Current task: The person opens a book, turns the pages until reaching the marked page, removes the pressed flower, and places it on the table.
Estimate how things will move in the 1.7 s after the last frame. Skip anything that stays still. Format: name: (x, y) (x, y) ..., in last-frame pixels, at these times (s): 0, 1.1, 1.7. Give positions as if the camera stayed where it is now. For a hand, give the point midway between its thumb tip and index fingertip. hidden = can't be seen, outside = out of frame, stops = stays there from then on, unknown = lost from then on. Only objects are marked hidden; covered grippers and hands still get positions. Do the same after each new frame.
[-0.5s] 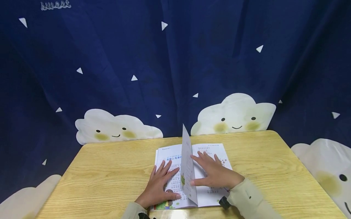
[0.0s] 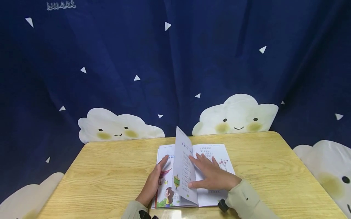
left hand: (166, 160) (164, 160) (181, 176)

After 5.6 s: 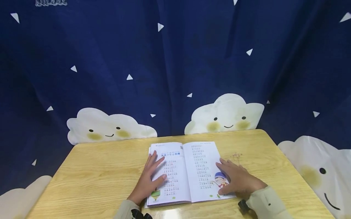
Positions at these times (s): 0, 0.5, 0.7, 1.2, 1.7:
children's book with yellow cover: (186, 172) (206, 167) (207, 169) (207, 168) hidden
left hand: (164, 164) (137, 153) stops
right hand: (218, 176) (216, 171) (217, 171) (231, 161) unknown

